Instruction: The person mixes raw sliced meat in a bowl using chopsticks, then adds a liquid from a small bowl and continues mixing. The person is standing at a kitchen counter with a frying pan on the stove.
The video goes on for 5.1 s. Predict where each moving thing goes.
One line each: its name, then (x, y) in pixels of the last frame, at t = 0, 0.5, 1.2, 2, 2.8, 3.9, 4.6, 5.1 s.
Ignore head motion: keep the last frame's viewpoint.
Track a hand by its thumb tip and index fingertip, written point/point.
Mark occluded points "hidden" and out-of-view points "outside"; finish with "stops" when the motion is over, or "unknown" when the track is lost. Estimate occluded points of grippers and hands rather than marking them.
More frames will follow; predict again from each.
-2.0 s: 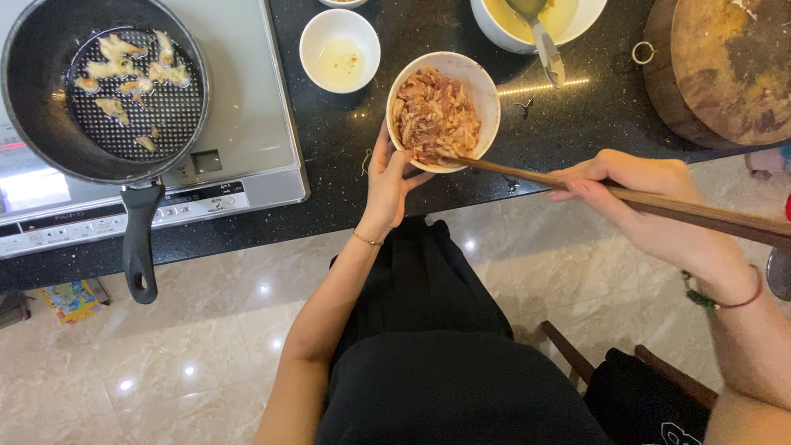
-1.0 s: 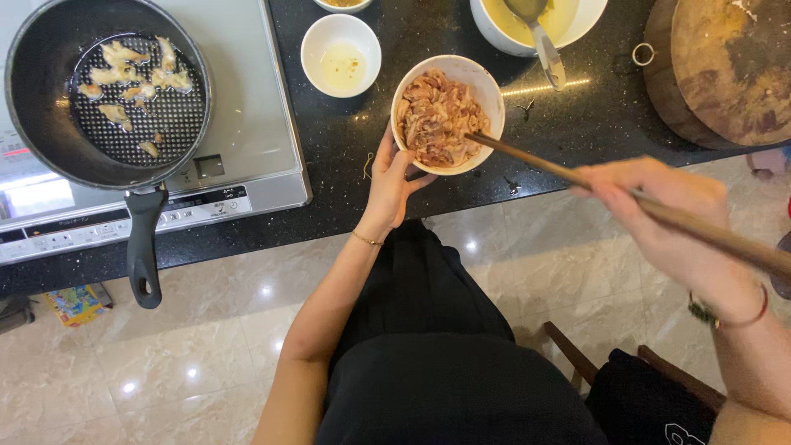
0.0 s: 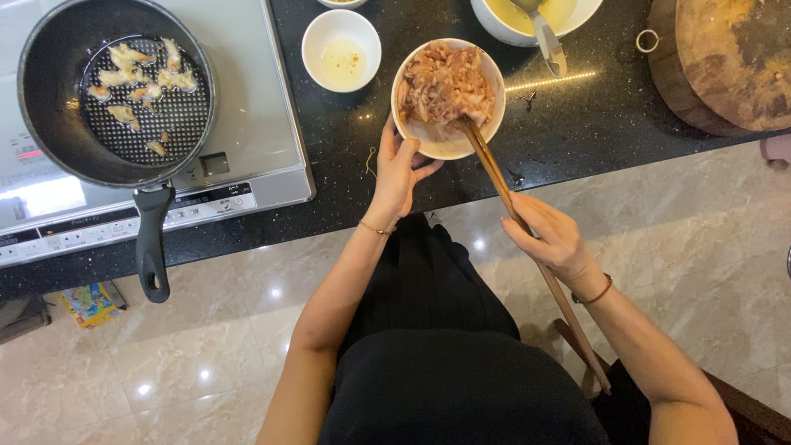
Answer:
long wooden chopsticks: (534, 245) (554, 242) (602, 266) (610, 56) (569, 240) (625, 180) (600, 200) (605, 148)
raw sliced meat: (446, 89) (445, 87) (446, 97) (449, 110) (445, 93) (446, 102) stops
right hand: (511, 226)/(506, 218) (511, 199)/(516, 193) (532, 222)/(536, 213) (560, 40)/(559, 63) (496, 195)/(500, 185) (578, 173)/(576, 167) (540, 152)/(541, 142) (589, 128)/(590, 121)

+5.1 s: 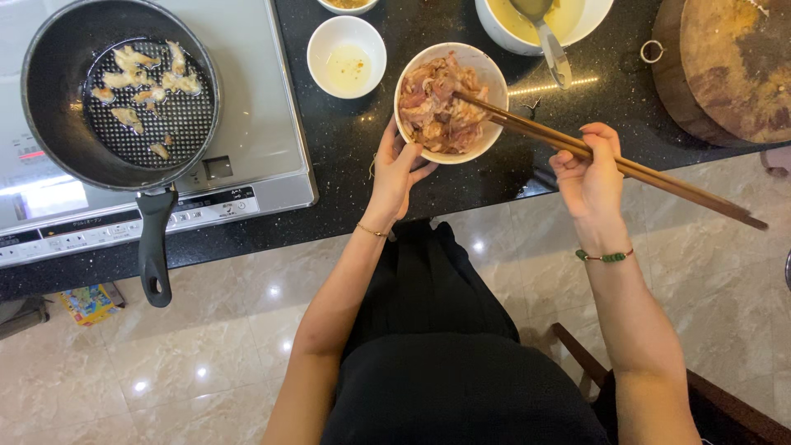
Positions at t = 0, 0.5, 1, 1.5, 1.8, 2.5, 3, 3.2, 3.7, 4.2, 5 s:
long wooden chopsticks: (606, 157) (584, 171) (609, 162) (609, 193) (523, 279) (640, 82) (620, 199) (626, 231) (612, 237) (625, 120) (633, 261)
right hand: (590, 136)/(592, 129) (572, 147)/(575, 145) (604, 140)/(609, 140) (554, 144)/(547, 139) (478, 232)/(467, 221) (611, 50)/(602, 50) (562, 173)/(545, 165) (549, 202)/(534, 191) (523, 181)/(518, 167) (540, 69)/(536, 101) (561, 221)/(570, 186)

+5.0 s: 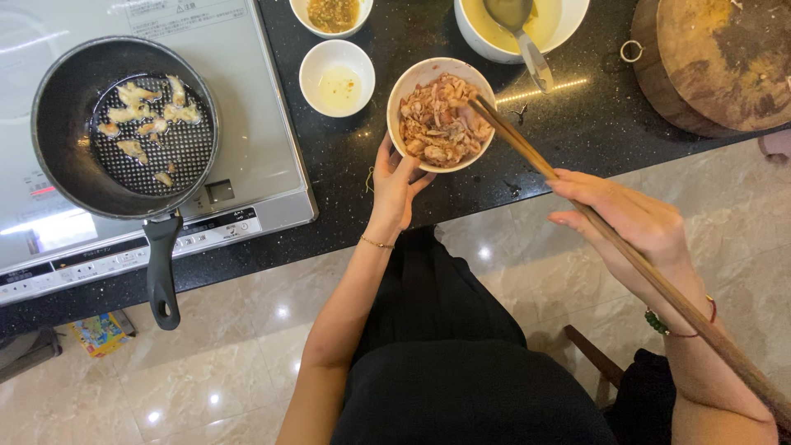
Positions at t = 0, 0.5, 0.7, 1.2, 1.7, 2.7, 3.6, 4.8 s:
long wooden chopsticks: (624, 251) (587, 220) (588, 235) (615, 150) (600, 157) (593, 131) (597, 217) (631, 158)
right hand: (553, 218)/(558, 184) (530, 175)/(525, 171) (512, 179)/(508, 175) (583, 131)/(581, 125) (587, 138)/(588, 136) (499, 81)/(489, 90) (517, 160)/(507, 154) (563, 119)/(553, 125)

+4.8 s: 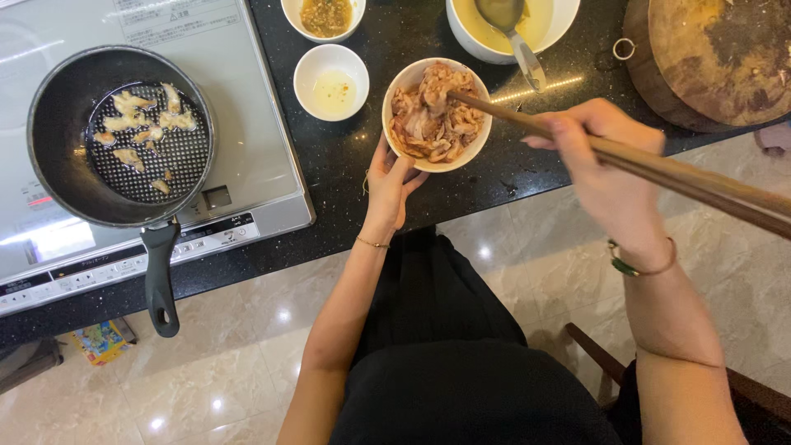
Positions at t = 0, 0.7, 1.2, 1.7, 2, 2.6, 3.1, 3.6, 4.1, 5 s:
long wooden chopsticks: (624, 156) (624, 238) (628, 197) (629, 177) (588, 175) (637, 163) (583, 238) (639, 189) (547, 254) (609, 234)
right hand: (556, 118)/(546, 124) (544, 199)/(538, 182) (573, 187)/(565, 171) (565, 143)/(559, 132) (566, 154)/(562, 147) (614, 139)/(613, 133) (494, 152)/(480, 150) (566, 153)/(548, 153) (462, 166)/(454, 162) (482, 190)/(484, 183)

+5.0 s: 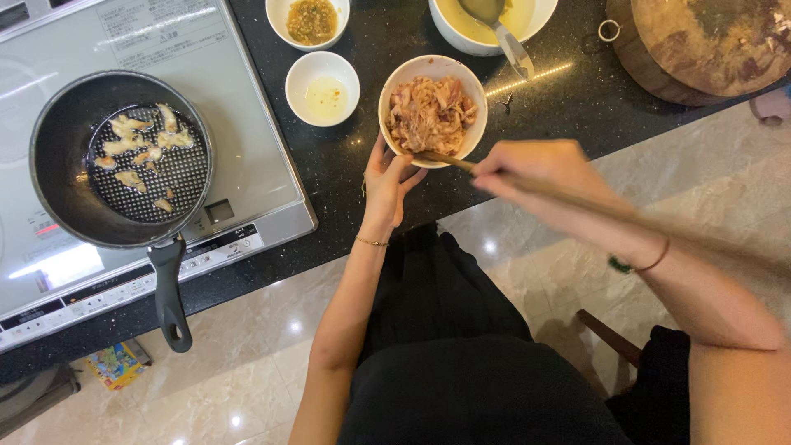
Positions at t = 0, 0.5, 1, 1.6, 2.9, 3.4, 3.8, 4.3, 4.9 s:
long wooden chopsticks: (606, 215) (538, 248) (569, 248) (601, 176) (624, 162) (635, 135) (585, 148) (613, 181) (617, 225)
right hand: (477, 183)/(478, 176) (505, 217)/(494, 206) (523, 214)/(524, 205) (494, 149)/(490, 143) (586, 149)/(577, 151) (560, 108)/(557, 118) (555, 119)/(541, 125) (552, 155)/(547, 160) (514, 183)/(519, 172)

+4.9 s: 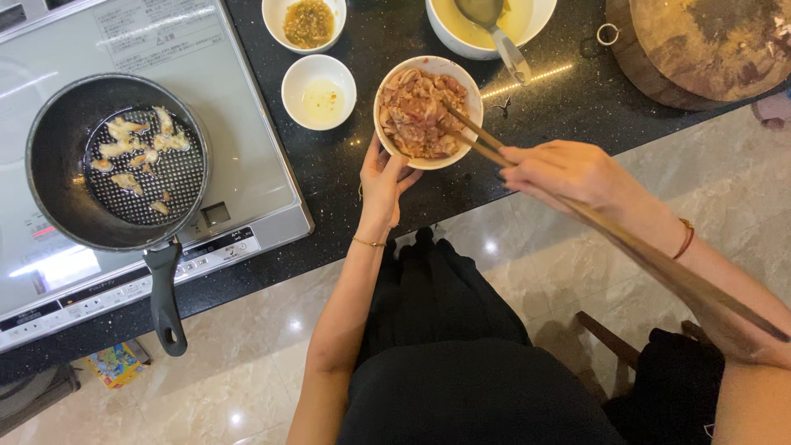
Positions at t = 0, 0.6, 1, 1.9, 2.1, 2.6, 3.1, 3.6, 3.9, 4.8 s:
long wooden chopsticks: (612, 231) (538, 243) (610, 249) (566, 266) (601, 227) (612, 172) (587, 212) (570, 183) (569, 180) (565, 262)
right hand: (509, 188)/(514, 177) (460, 187)/(468, 181) (518, 202)/(521, 196) (467, 225)/(483, 213) (510, 213)/(507, 200) (545, 158)/(544, 154) (530, 167)/(526, 162) (555, 156)/(554, 150) (561, 155)/(561, 150) (490, 211)/(482, 198)

